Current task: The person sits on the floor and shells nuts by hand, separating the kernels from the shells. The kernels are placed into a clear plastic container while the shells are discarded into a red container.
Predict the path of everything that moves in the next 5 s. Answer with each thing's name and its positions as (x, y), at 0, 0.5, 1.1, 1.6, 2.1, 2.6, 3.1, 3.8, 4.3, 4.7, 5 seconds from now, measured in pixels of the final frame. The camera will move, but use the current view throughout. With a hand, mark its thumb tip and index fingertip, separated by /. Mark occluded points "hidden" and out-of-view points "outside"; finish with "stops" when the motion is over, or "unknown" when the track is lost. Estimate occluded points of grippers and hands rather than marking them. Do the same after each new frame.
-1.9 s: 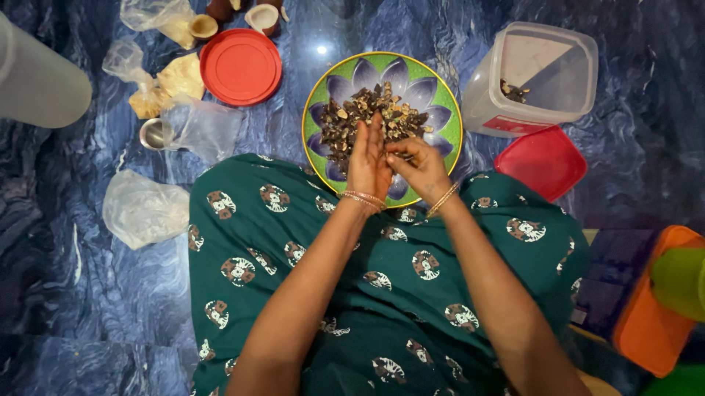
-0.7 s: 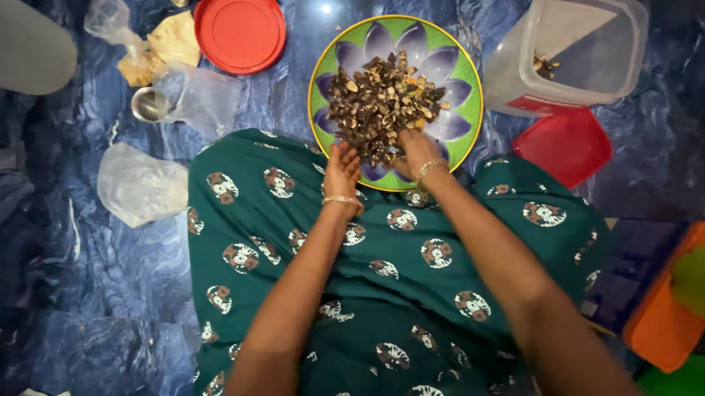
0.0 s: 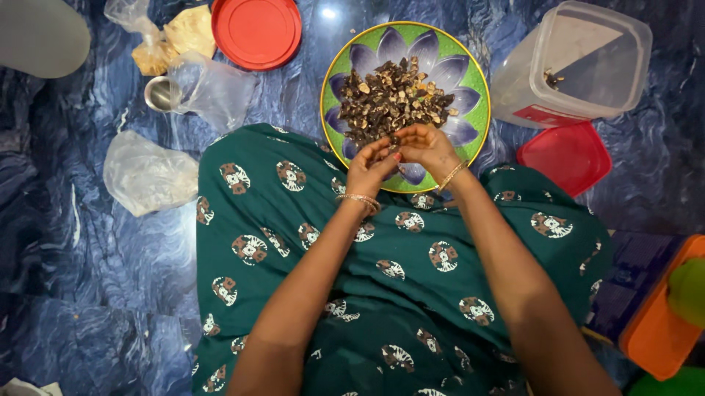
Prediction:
handful of brown nut pieces: (394, 146) (397, 146) (405, 132) (410, 126) (407, 131) (410, 131) (433, 116) hidden hidden hidden hidden
left hand: (395, 157)/(389, 142) (393, 139)/(396, 137) (393, 132)/(397, 130) (393, 127)/(389, 125) (398, 139)/(388, 122) (375, 116)/(404, 118) (375, 107)/(408, 102) (325, 136)/(344, 132) (337, 139)/(351, 136) (376, 144)/(372, 126) (386, 140)/(381, 122)
right hand: (401, 152)/(398, 136) (408, 147)/(400, 132) (423, 124)/(417, 121) (428, 118)/(421, 113) (427, 118)/(422, 114) (403, 143)/(406, 117) (429, 122)/(432, 108) (479, 91)/(485, 79) (392, 160)/(392, 148) (395, 140)/(388, 127) (396, 136)/(388, 127)

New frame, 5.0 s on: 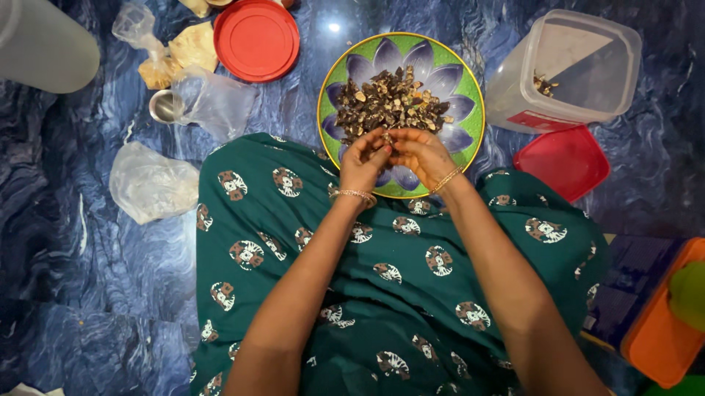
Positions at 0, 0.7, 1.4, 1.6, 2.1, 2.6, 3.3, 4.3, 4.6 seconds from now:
handful of brown nut pieces: (387, 139) (397, 141) (400, 148) (398, 152) (399, 152) (539, 90) hidden hidden hidden
left hand: (388, 148)/(382, 131) (383, 137)/(385, 134) (391, 136)/(391, 128) (392, 138)/(391, 137) (387, 139)/(391, 142) (361, 137)/(368, 138) (345, 155)/(346, 152) (388, 154)/(387, 144) (382, 151)/(384, 142)
right hand: (397, 145)/(389, 135) (413, 130)/(403, 127) (409, 134)/(400, 129) (404, 135)/(403, 130) (408, 133)/(401, 133) (557, 74)/(556, 62) (396, 165)/(385, 158) (399, 151)/(397, 147) (402, 145)/(398, 142)

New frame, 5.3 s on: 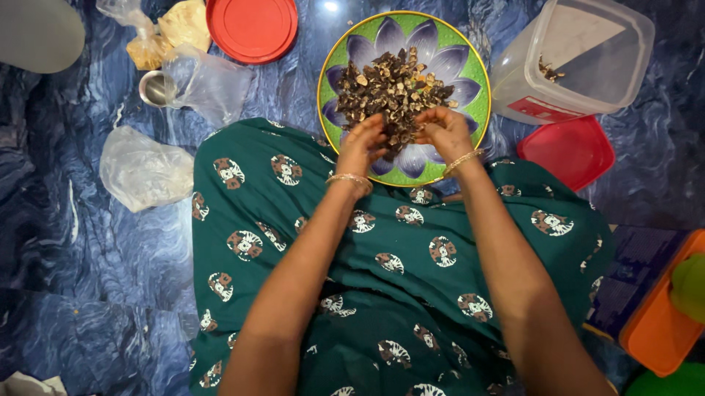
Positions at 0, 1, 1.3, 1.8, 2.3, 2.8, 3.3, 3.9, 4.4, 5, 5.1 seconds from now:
handful of brown nut pieces: (419, 129) (396, 128) (401, 122) (414, 115) (421, 116) (417, 122) (418, 122) (419, 121) (415, 131) stops
left hand: (376, 129)/(380, 117) (397, 145)/(392, 118) (394, 125)/(392, 109) (402, 117)/(399, 111) (412, 124)/(404, 119) (409, 124)/(402, 122) (403, 118)/(401, 115) (409, 120)/(400, 117) (403, 126)/(400, 128) (411, 123)/(408, 127) (409, 122)/(406, 126)
right hand: (424, 125)/(419, 119) (408, 129)/(403, 121) (414, 127)/(409, 113) (423, 119)/(417, 101) (428, 115)/(427, 101) (422, 121)/(420, 107) (425, 112)/(421, 104) (429, 117)/(423, 104) (427, 121)/(416, 113) (429, 115)/(418, 109) (428, 115)/(418, 109)

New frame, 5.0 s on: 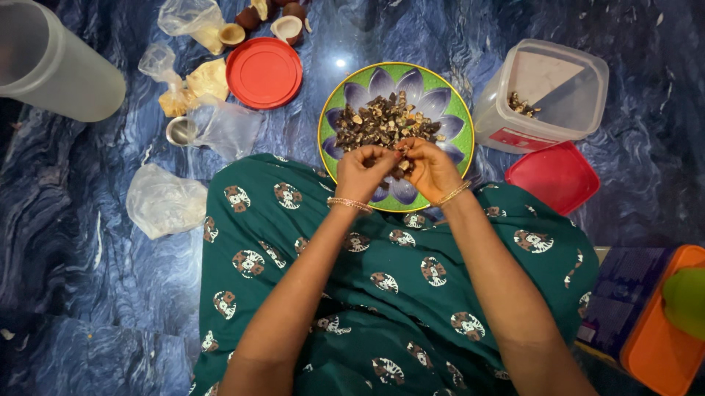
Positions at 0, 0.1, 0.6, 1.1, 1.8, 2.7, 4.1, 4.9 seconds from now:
handful of brown nut pieces: (404, 163) (403, 162) (402, 162) (405, 157) (405, 160) (428, 138) (413, 145) (446, 140)
left hand: (395, 155)/(394, 160) (393, 154)/(392, 159) (390, 155)/(391, 157) (385, 155)/(391, 160) (392, 158)/(394, 161) (384, 157)/(381, 142) (389, 153)/(397, 156) (362, 147)/(370, 144)
right hand: (413, 150)/(403, 145) (412, 151)/(404, 145) (411, 150)/(405, 143) (419, 144)/(406, 141) (414, 146)/(406, 143) (443, 128)/(427, 118) (416, 136)/(411, 120) (459, 122)/(452, 116)

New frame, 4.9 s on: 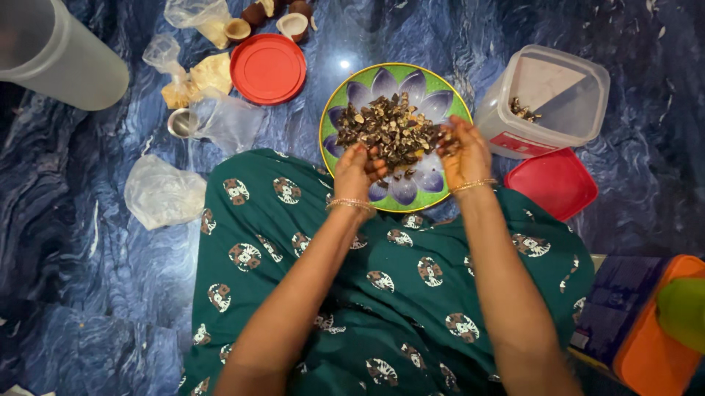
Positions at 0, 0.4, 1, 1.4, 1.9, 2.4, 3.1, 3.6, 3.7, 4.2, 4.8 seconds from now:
handful of brown nut pieces: (446, 142) (404, 159) (540, 109) hidden hidden hidden hidden hidden hidden hidden hidden
left hand: (363, 146)/(371, 143) (389, 157)/(393, 154) (379, 162)/(389, 169) (367, 162)/(368, 151) (362, 176)/(366, 175) (362, 185)/(365, 181) (367, 190)/(370, 183) (391, 183)/(389, 172) (388, 178)/(389, 175) (387, 172)/(391, 179) (386, 172)/(387, 173)
right hand: (459, 124)/(452, 118) (418, 141)/(401, 141) (573, 110)/(560, 99) (622, 114)/(584, 96) (598, 106)/(598, 93) (463, 123)/(459, 116) (397, 182)/(399, 178) (402, 170)/(396, 172) (406, 173)/(400, 172) (402, 172)/(397, 165) (405, 164)/(400, 163)

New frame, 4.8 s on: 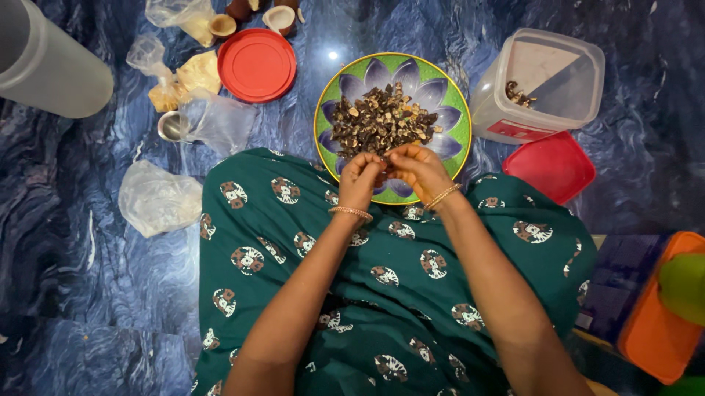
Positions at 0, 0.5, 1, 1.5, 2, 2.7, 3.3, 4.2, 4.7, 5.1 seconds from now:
handful of brown nut pieces: (387, 162) (392, 163) (543, 87) hidden hidden hidden hidden hidden hidden hidden
handful of brown nut pieces: hidden hidden hidden hidden (382, 175) (375, 176) (377, 176) (532, 85) hidden hidden
left hand: (378, 163)/(380, 163) (389, 165)/(386, 162) (390, 168)/(393, 159) (354, 173)/(354, 165) (361, 180)/(361, 170) (367, 182)/(371, 176) (369, 183)/(372, 185) (370, 183)/(376, 175) stops
right hand: (398, 154)/(393, 152) (397, 159)/(392, 151) (563, 91)/(556, 74) (459, 115)/(460, 111) (385, 182)/(384, 174) (380, 179)/(381, 170) (385, 181)/(383, 157) (548, 103)/(545, 90) (418, 150)/(417, 137) (409, 172)/(406, 157)

